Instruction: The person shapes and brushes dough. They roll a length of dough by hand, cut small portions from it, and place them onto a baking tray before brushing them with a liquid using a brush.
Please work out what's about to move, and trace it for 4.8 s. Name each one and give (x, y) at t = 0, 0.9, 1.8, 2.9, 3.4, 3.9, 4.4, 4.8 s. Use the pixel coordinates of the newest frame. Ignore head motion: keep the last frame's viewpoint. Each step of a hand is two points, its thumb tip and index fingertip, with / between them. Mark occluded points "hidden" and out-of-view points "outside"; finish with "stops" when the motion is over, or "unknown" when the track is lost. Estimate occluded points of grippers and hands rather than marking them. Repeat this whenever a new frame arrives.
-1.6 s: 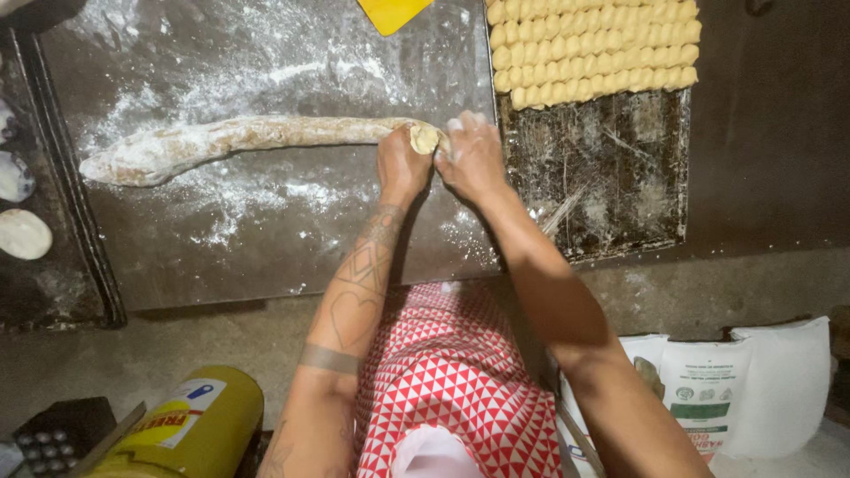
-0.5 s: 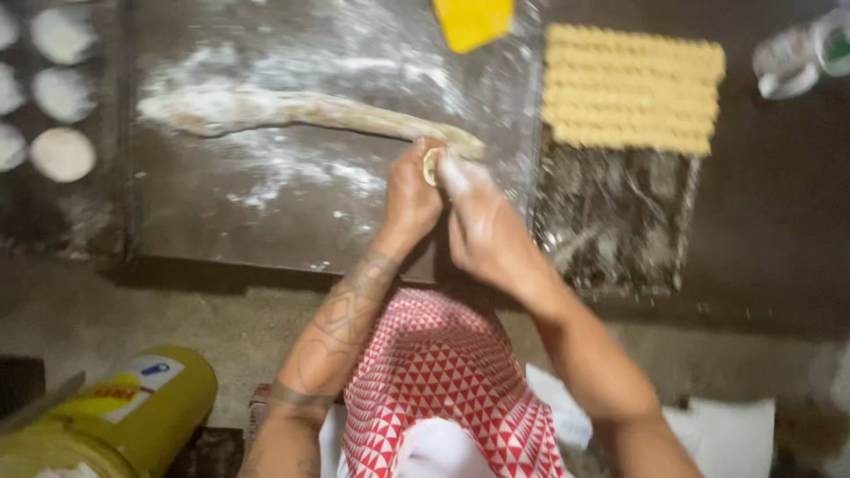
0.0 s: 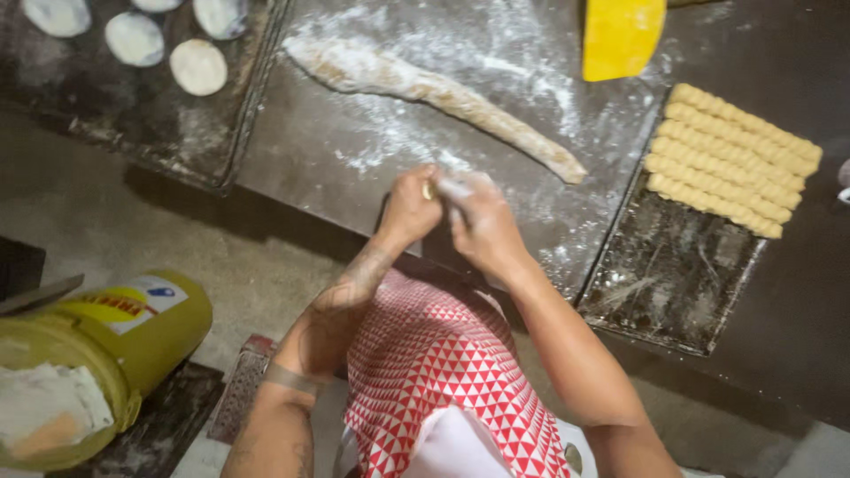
small round dough piece: (429, 190) (382, 190) hidden (11, 28) outside hidden hidden hidden
small round dough piece: hidden hidden hidden hidden hidden hidden (576, 201) (558, 213)
left hand: (445, 184)/(447, 184) (376, 202)/(384, 197) (358, 197)/(366, 179) (92, 52)/(31, 16) (66, 11)/outside (351, 163)/(360, 155) (378, 190)/(387, 178) (381, 190)/(389, 179)
right hand: (449, 210)/(446, 187) (398, 175)/(403, 155) (379, 137)/(402, 105) (391, 156)/(397, 140) (482, 198)/(489, 181) (614, 239)/(624, 214) (573, 209)/(575, 205) (549, 196)/(580, 180)

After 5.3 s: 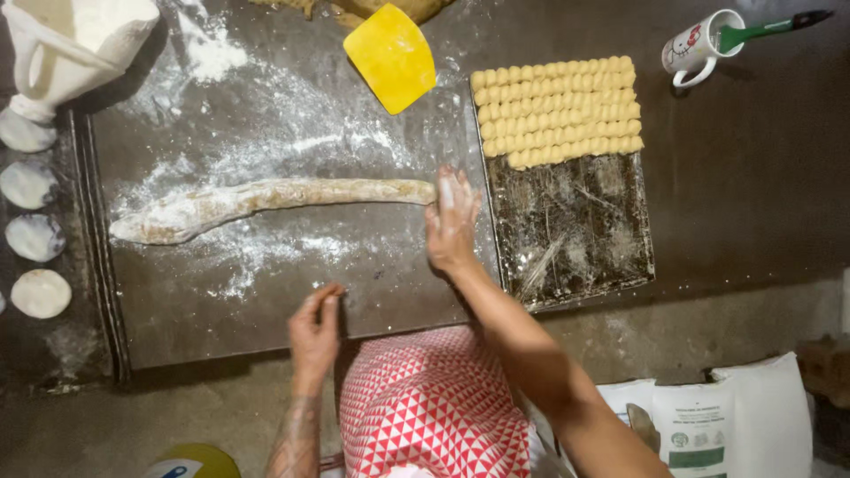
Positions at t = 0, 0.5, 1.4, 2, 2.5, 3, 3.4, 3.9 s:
small round dough piece: (458, 249) (451, 270) (396, 212) (410, 215) (429, 227) (441, 235) (452, 248) (434, 268)
left hand: (335, 296)/(338, 282) (440, 268)/(456, 235) (402, 208)/(403, 216) (420, 216)/(415, 208) (440, 220)/(433, 211) (458, 236)/(449, 227) (466, 249)/(468, 233) (438, 273)/(428, 247)
right hand: (427, 214)/(439, 176) (465, 262)/(470, 226) (412, 215)/(415, 184) (418, 223)/(422, 212) (436, 238)/(432, 225) (446, 247)/(450, 224) (454, 254)/(459, 239) (437, 276)/(437, 255)

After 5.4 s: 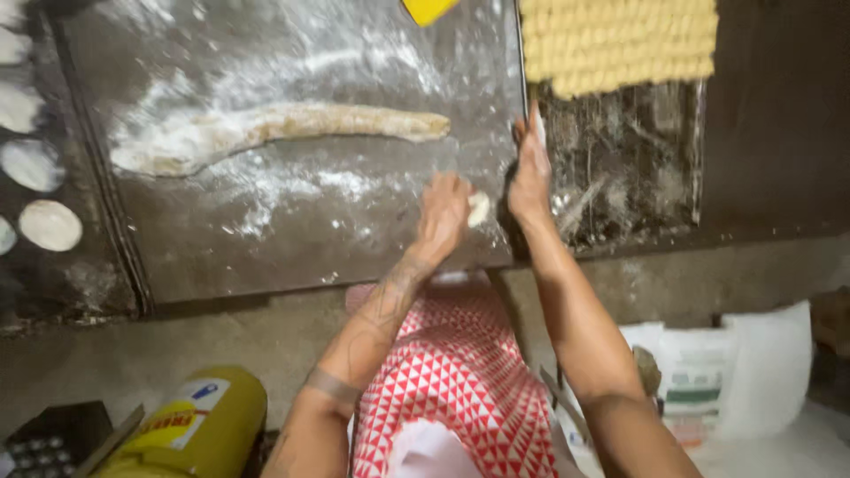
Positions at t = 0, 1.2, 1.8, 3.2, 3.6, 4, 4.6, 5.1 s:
small round dough piece: (477, 207) hidden (37, 243) (35, 261) stops
small round dough piece: hidden hidden hidden (516, 175) (474, 158) (416, 108) (466, 126) (485, 144)
left hand: (471, 207)/(470, 186) (110, 241)/(37, 235) (50, 245)/(52, 245) (500, 172)/(513, 139) (476, 153)/(473, 157) (422, 105)/(416, 104) (475, 127)/(466, 121) (507, 143)/(495, 128)
right hand: (531, 136)/(535, 109) (443, 155)/(442, 139) (574, 76)/(575, 74) (505, 185)/(511, 152) (484, 190)/(475, 151) (435, 119)/(434, 91) (479, 139)/(474, 123) (512, 155)/(506, 138)

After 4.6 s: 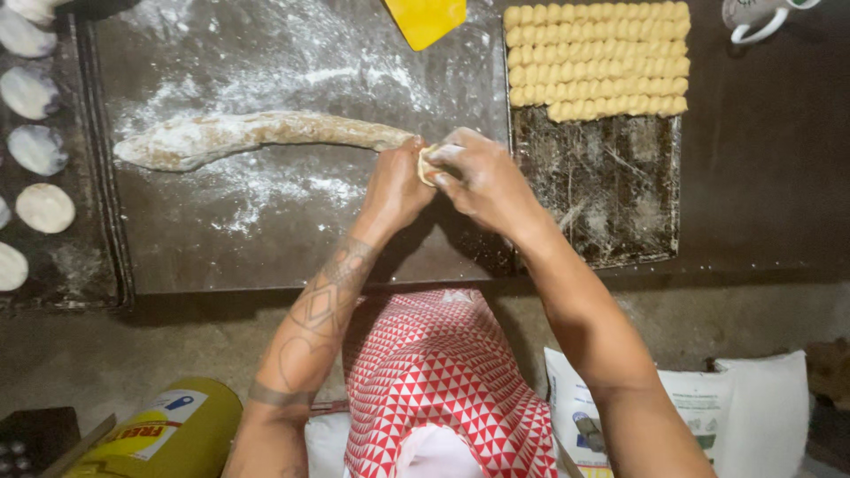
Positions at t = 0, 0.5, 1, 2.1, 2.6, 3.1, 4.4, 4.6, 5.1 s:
small round dough piece: (428, 165) (441, 179) (458, 150) hidden (445, 209) hidden (227, 265) (70, 265) (108, 264)
left hand: (440, 166)/(432, 161) (465, 182)/(455, 168) (461, 147)/(469, 149) (446, 190)/(447, 177) (444, 209)/(439, 208) (380, 240)/(382, 219) (214, 270)/(208, 259) (92, 272)/(57, 263) outside
right hand: (436, 177)/(431, 163) (459, 193)/(452, 177) (475, 222)/(445, 173) (447, 223)/(444, 199) (452, 212)/(447, 204) (429, 181)/(448, 149) (454, 200)/(452, 184) (398, 193)/(398, 174) (350, 220)/(356, 201)

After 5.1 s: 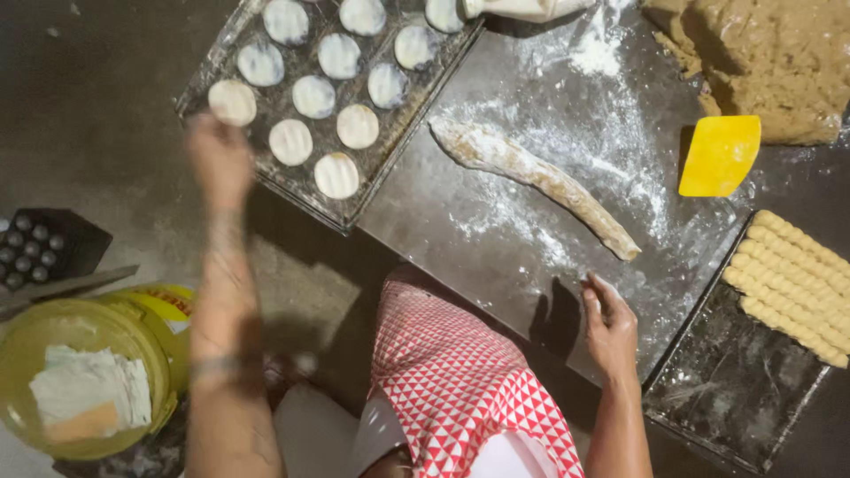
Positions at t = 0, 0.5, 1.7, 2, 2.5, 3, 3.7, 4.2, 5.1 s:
dark baking tray of dough rounds: (332, 66) (332, 66) (266, 98) (554, 245) outside outside outside stops
left hand: (235, 131)/(226, 123) (178, 111)/(175, 116) (208, 235)/(212, 232) (368, 332)/(384, 283) outside outside (826, 357)/(823, 324) outside outside
right hand: (588, 292)/(591, 277) (437, 259)/(437, 237) (404, 196)/(412, 192) (590, 374)/(600, 354) outside outside outside outside outside

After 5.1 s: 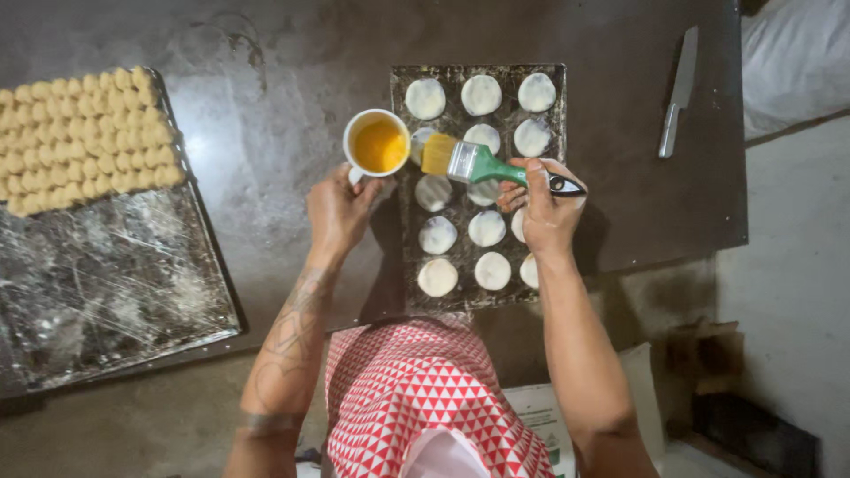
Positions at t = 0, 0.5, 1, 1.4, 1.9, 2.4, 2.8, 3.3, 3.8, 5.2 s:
white printed mug: (377, 145) (341, 217) (317, 254) (318, 250) (318, 262) (319, 252) (329, 262) (339, 277) (328, 285) (318, 291)
green-handled brush: (494, 167) (509, 111) (574, 117) (557, 167) (458, 157) (508, 212) (553, 223) (523, 279) (505, 284) (541, 232)
left hand: (384, 182)/(368, 176) (351, 242)/(340, 249) (328, 276)/(319, 271) (328, 277)/(316, 280) (330, 282)/(321, 280) (326, 278)/(319, 270) (330, 284)/(313, 291) (340, 295)/(325, 300) (334, 303)/(322, 307) (325, 308)/(316, 305)
right hand: (533, 161)/(517, 163) (529, 105)/(520, 104) (599, 108)/(596, 116) (578, 169)/(570, 171) (488, 153)/(485, 151) (518, 220)/(516, 215) (579, 221)/(576, 222) (534, 279)/(533, 275) (505, 295)/(508, 285) (527, 268)/(524, 249)

